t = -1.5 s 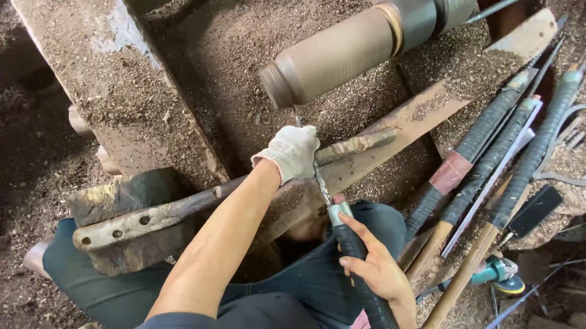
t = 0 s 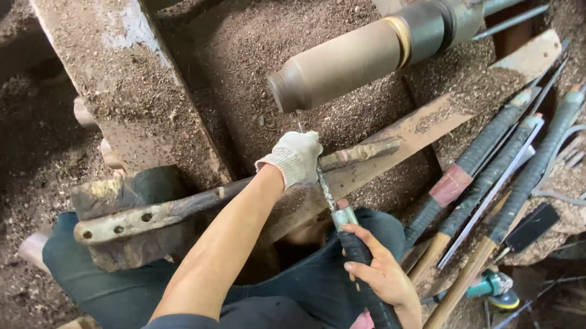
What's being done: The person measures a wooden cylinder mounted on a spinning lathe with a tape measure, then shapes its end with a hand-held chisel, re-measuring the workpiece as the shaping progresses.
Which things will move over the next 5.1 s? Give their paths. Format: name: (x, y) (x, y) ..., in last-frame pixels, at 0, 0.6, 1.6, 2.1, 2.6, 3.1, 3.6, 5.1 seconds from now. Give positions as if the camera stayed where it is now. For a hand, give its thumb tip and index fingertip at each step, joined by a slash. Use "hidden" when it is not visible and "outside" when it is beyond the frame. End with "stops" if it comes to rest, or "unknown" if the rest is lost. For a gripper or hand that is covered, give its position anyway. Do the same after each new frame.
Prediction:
chisel with black-wrapped handle: (346, 222) (337, 225) (349, 218) (343, 224) (336, 229) (344, 224) (330, 234) (339, 233)
right hand: (346, 269)/(344, 228) (337, 274)/(337, 231) (358, 261)/(350, 220) (340, 269)/(342, 224) (330, 275)/(335, 232) (343, 272)/(340, 227) (321, 281)/(327, 237) (334, 281)/(337, 240)

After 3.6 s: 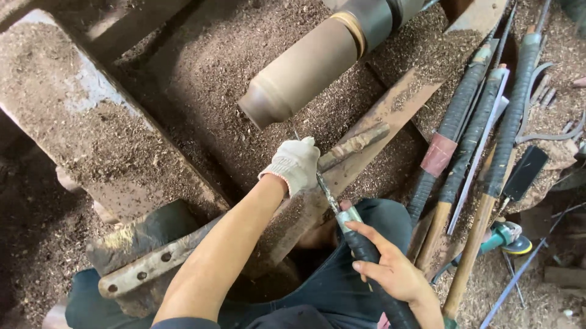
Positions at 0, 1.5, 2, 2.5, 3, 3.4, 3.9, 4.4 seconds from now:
chisel with black-wrapped handle: (350, 222) (358, 219) (357, 215) (360, 212) (359, 210) (345, 226) (338, 224) (343, 220)
left hand: (309, 173)/(306, 165) (315, 173)/(312, 164) (311, 175)/(307, 165) (310, 174)/(306, 165) (311, 165)/(303, 146) (308, 181)/(305, 172) (301, 180)/(298, 170) (299, 182)/(296, 173)
right hand: (355, 269)/(348, 226) (367, 265)/(357, 226) (368, 262)/(357, 224) (374, 257)/(360, 220) (372, 256)/(356, 216) (349, 273)/(344, 232) (342, 272)/(336, 231) (352, 266)/(341, 227)

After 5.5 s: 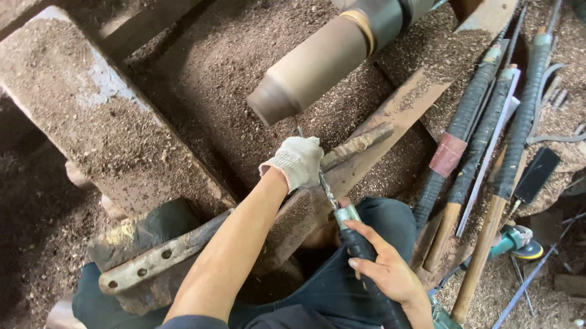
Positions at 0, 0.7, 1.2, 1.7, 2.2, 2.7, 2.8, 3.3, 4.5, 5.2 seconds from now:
chisel with black-wrapped handle: (348, 219) (353, 218) (357, 214) (360, 207) (350, 223) (355, 218) (356, 216) (361, 208) (360, 195) (352, 213)
right hand: (350, 266)/(344, 226) (361, 264)/(352, 226) (369, 260)/(356, 221) (375, 252)/(361, 214) (354, 269)/(351, 229) (363, 264)/(353, 227) (366, 262)/(355, 225) (376, 251)/(361, 216) (379, 234)/(363, 201) (358, 258)/(352, 221)

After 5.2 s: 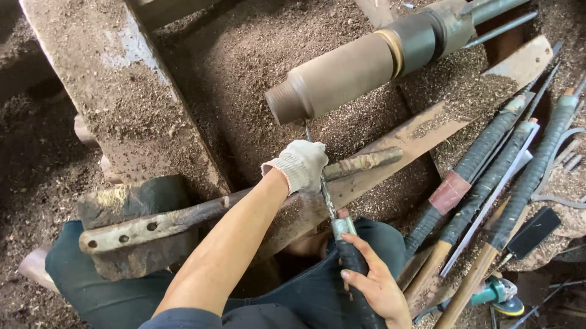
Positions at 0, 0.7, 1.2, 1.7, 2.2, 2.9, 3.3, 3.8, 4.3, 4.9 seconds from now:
chisel with black-wrapped handle: (344, 230) (356, 221) (360, 215) (358, 210) (351, 213) (345, 230) (349, 227) (358, 223) (360, 216) (358, 209)
right hand: (342, 276)/(343, 238) (364, 266)/(357, 229) (372, 259)/(361, 222) (373, 252)/(361, 217) (361, 258)/(353, 221) (344, 276)/(345, 239) (350, 273)/(349, 236) (363, 266)/(357, 230) (371, 261)/(362, 225) (373, 251)/(361, 216)

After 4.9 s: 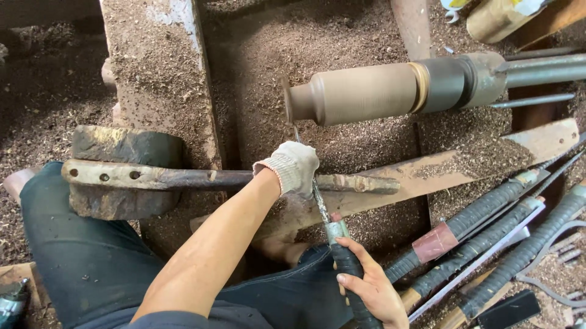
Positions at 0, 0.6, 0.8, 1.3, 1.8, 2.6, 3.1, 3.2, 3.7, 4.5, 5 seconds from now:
chisel with black-wrapped handle: (337, 232) (324, 232) (321, 238) (318, 239) (320, 239) (334, 238) (342, 234) (343, 233) (344, 268) (311, 270) (365, 268)
left hand: (301, 193)/(295, 180) (297, 186)/(298, 173) (300, 194)/(302, 175) (297, 193)/(297, 177) (295, 192)/(297, 175) (300, 189)/(297, 176) (302, 192)/(299, 176) (301, 190)/(298, 176) (300, 150)/(302, 110) (276, 123)/(275, 83) (219, 137)/(213, 103)
right hand: (338, 279)/(338, 241) (321, 282)/(327, 243) (310, 288)/(322, 250) (303, 295)/(317, 257) (304, 292)/(315, 255) (327, 288)/(330, 249) (338, 283)/(337, 244) (338, 282)/(337, 244) (343, 309)/(355, 258) (304, 313)/(328, 263) (350, 294)/(348, 260)

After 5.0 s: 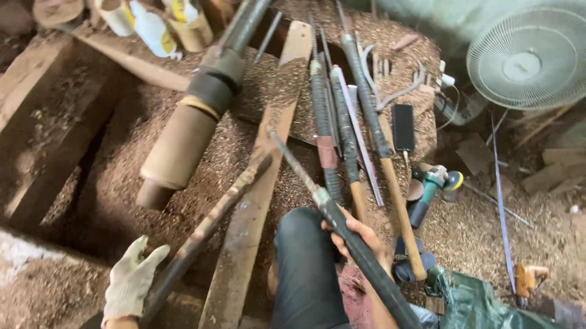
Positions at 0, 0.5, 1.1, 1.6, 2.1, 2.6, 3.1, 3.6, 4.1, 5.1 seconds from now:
chisel with black-wrapped handle: (325, 201) (328, 195) (327, 181) stops
white measuring tape strip: (360, 137) (360, 137) (366, 112) (160, 233) (157, 171) (157, 152) (149, 155) (145, 158) (151, 144) (154, 146)
left hand: (168, 250)/(143, 237) (152, 283)/(141, 268) (180, 247)/(156, 228) (179, 244)/(177, 250) (170, 227)/(166, 226) (178, 229)/(179, 232) (174, 222)/(173, 222) (175, 221)/(173, 220) (178, 220)/(176, 220) (180, 221)/(177, 220)
right hand: (348, 224)/(329, 209) (316, 223)/(313, 214) (387, 167)/(385, 162) (271, 179)/(270, 176) (252, 121)/(251, 118) (244, 122)/(245, 114) (244, 120)/(244, 111) stops

